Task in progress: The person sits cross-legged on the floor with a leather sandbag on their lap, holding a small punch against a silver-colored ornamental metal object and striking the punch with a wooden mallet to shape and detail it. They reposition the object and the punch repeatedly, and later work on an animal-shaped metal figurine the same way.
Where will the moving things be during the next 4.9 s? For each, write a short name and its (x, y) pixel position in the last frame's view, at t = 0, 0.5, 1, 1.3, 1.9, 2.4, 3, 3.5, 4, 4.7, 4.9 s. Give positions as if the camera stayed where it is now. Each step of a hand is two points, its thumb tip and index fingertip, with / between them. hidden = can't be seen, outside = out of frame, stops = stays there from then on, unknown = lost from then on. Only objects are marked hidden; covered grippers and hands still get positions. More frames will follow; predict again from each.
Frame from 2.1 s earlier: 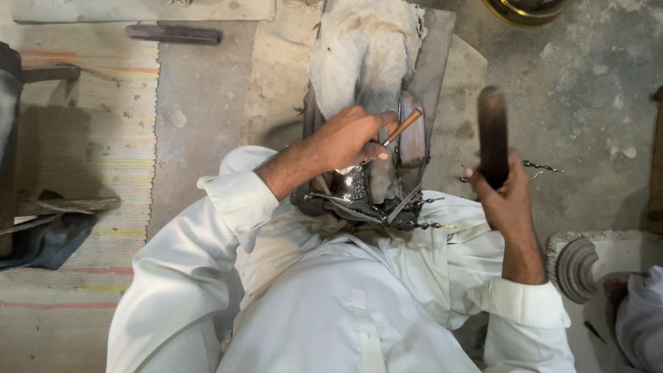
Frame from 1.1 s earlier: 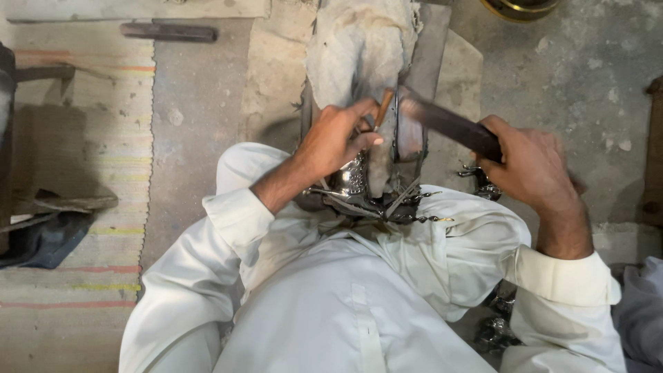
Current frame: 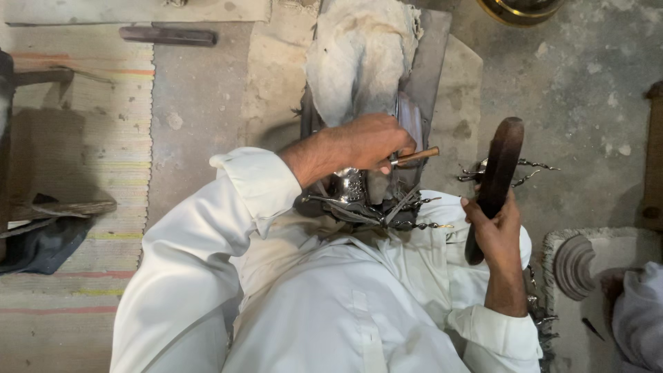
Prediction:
dark wooden mallet stick: (495, 189) (494, 200) (507, 173) (474, 168) (508, 117) (472, 126) (473, 139) (496, 163) (473, 182) (494, 167) (484, 158)
small wooden-handled punch: (412, 156) (411, 164) (404, 146) (402, 146) (389, 137) (371, 147) (387, 130) (408, 153) (412, 158) (391, 159) (385, 157)
left hand: (386, 173)/(398, 159) (382, 176)/(392, 163) (385, 167)/(396, 143) (381, 162)/(396, 142) (380, 159)/(380, 136) (372, 161)/(362, 148) (389, 154)/(389, 132) (387, 165)/(396, 150) (388, 173)/(405, 153) (365, 170)/(379, 156) (364, 165)/(376, 153)
right hand: (457, 206)/(472, 192) (454, 214)/(469, 202) (467, 190)/(483, 177) (476, 185)/(488, 170) (487, 153)/(504, 133) (482, 142)/(484, 117) (458, 171)/(470, 153) (476, 188)/(491, 168) (469, 196)/(484, 179) (501, 183)/(506, 160) (499, 167)/(496, 146)

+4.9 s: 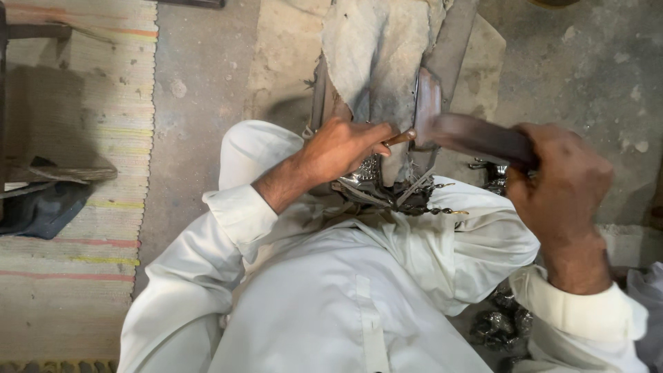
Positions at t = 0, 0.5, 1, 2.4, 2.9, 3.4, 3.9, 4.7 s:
dark wooden mallet stick: (501, 145) (482, 120) (486, 111) (544, 141) (499, 142) (484, 109) (498, 114) (496, 142)
small wooden-handled punch: (397, 139) hidden hidden (406, 136) (378, 134) (351, 121) (366, 122) (392, 124)
left hand: (374, 145)/(388, 134) (376, 148)/(364, 134) (367, 141)/(359, 124) (381, 148)/(397, 133) (380, 145)/(374, 133) (368, 137)/(355, 126) (371, 145)/(366, 133) (389, 143)/(400, 116)
right hand: (516, 155)/(517, 132) (502, 123)/(484, 104) (491, 108)/(476, 92) (500, 156)/(528, 133) (500, 158)/(490, 115) (484, 128)/(481, 93) (485, 116)/(462, 88) (502, 163)/(503, 130)

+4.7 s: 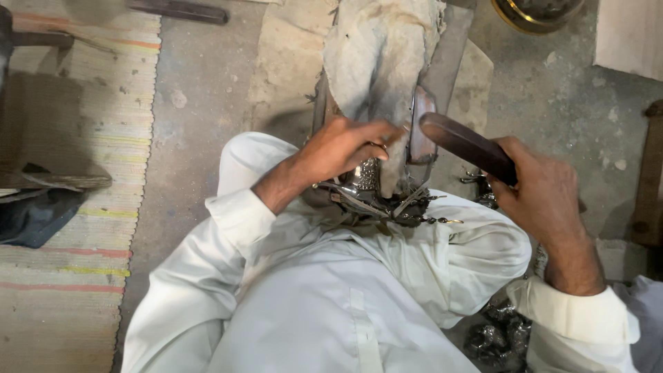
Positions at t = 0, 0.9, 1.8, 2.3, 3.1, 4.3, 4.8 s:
dark wooden mallet stick: (487, 157) (550, 93) (485, 91) (478, 121) (495, 151) (498, 207) (393, 251)
small wooden-handled punch: (388, 138) (386, 139) (369, 132) (339, 109) (401, 143) (272, 107) (277, 90)
grey tie-down cord: (378, 212) (378, 212) (378, 212) (378, 212) (378, 212) (378, 212) (359, 203)
left hand: (386, 156)/(397, 130) (378, 155)/(382, 135) (371, 152)/(366, 129) (354, 128)/(348, 107) (385, 159)/(401, 139) (284, 116)/(286, 106) (344, 134)/(347, 113)
right hand: (493, 177)/(493, 146) (504, 134)/(530, 122) (487, 111)/(479, 77) (480, 149)/(490, 123) (501, 171)/(505, 146) (472, 209)/(480, 195) (406, 210)/(422, 196)

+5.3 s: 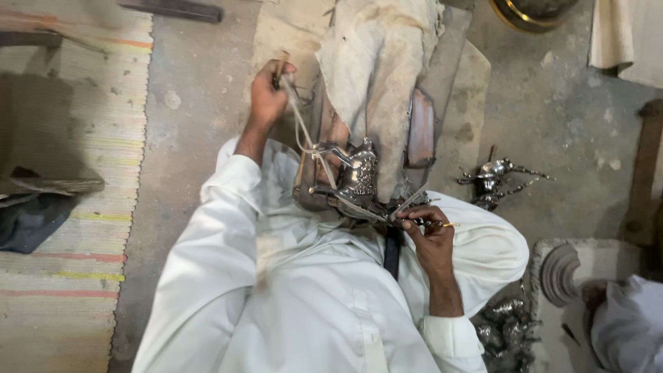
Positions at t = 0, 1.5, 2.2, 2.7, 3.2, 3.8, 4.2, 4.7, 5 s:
small wooden-handled punch: (278, 75) (299, 133) (307, 152) (400, 191) (402, 146) (382, 109) (383, 109) (383, 106) (385, 103)
silver animal figurine: (357, 177) (358, 151) (357, 146) (357, 146) (357, 146) (352, 152) stops
grey tie-down cord: (316, 155) (337, 187) (358, 195) stops
left hand: (296, 63)/(301, 44) (312, 144)/(302, 130) (326, 157)/(314, 128) (348, 187)/(339, 130) (358, 193)/(337, 124) stops
right hand: (397, 212)/(408, 207) (388, 201)/(398, 208) (445, 208)/(460, 193) (421, 177)/(432, 167) (382, 152)/(385, 139) (359, 136)/(359, 129) (357, 138)/(361, 131) (363, 139)/(364, 131) (364, 137)/(364, 131)

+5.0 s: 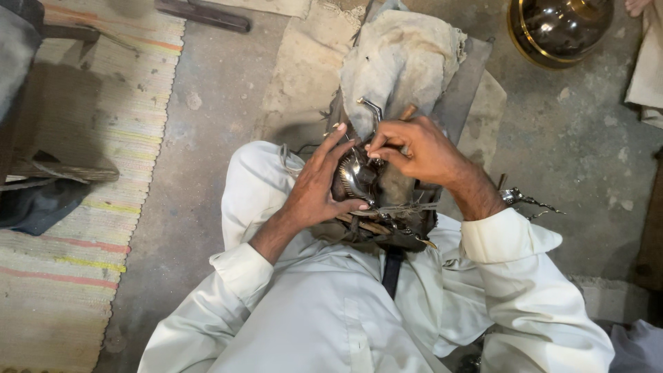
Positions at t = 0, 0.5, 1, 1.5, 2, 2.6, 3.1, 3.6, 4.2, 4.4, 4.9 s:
small wooden-handled punch: (399, 122) (412, 189) (408, 186) (407, 189) (464, 194) (443, 215) (445, 213) (447, 209) stops
grey tie-down cord: (381, 210) (381, 210) (381, 210) (381, 210) (366, 212) (341, 195) (319, 177) (347, 198) stops
left hand: (367, 208)/(352, 139) (363, 209)/(348, 140) (365, 207)/(349, 138) (365, 208)/(349, 138) (352, 216)/(340, 171) (300, 179)/(312, 166) (275, 107)/(263, 107) (353, 112)/(349, 104) (341, 131)/(334, 139) (342, 133)/(335, 134) (351, 145)/(342, 120)
right hand: (375, 154)/(376, 148) (385, 187)/(388, 185) (381, 182)/(386, 181) (379, 187)/(383, 188) (439, 194)/(436, 185) (464, 216)/(417, 203) (442, 203)/(418, 193) (439, 191)/(418, 184) (433, 191)/(415, 186) (433, 193)/(418, 187) (439, 194)/(423, 188)

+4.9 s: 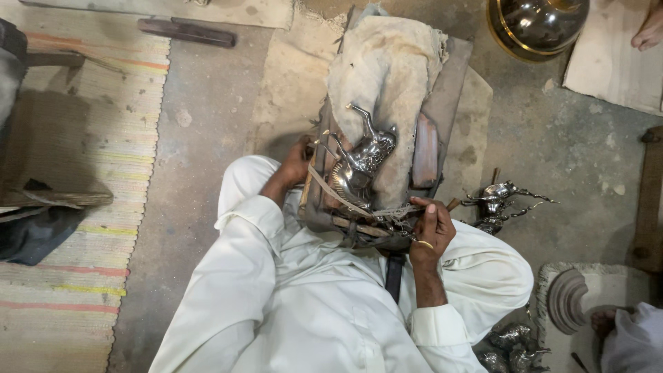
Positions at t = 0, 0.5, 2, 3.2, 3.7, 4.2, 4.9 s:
dark wooden mallet stick: (394, 278) (394, 278) (394, 278) (398, 271) (467, 226) (430, 169) (497, 176)
small wooden-handled punch: (448, 208) (447, 207) (494, 237) (320, 154) (329, 147) (334, 151) (381, 152)
grey tie-down cord: (344, 202) (345, 202) (361, 211) stops
left hand: (343, 150)/(333, 127) (316, 123)/(319, 111) (291, 137)/(308, 128) (330, 169)/(326, 147) (355, 163)/(338, 147) (353, 166)/(342, 154) (360, 168)/(379, 151)
right hand: (435, 193)/(419, 189) (434, 191)/(418, 187) (530, 235)/(492, 232) (385, 257)/(412, 242) (455, 229)/(447, 216) (432, 174)/(439, 142) (498, 190)/(499, 162)

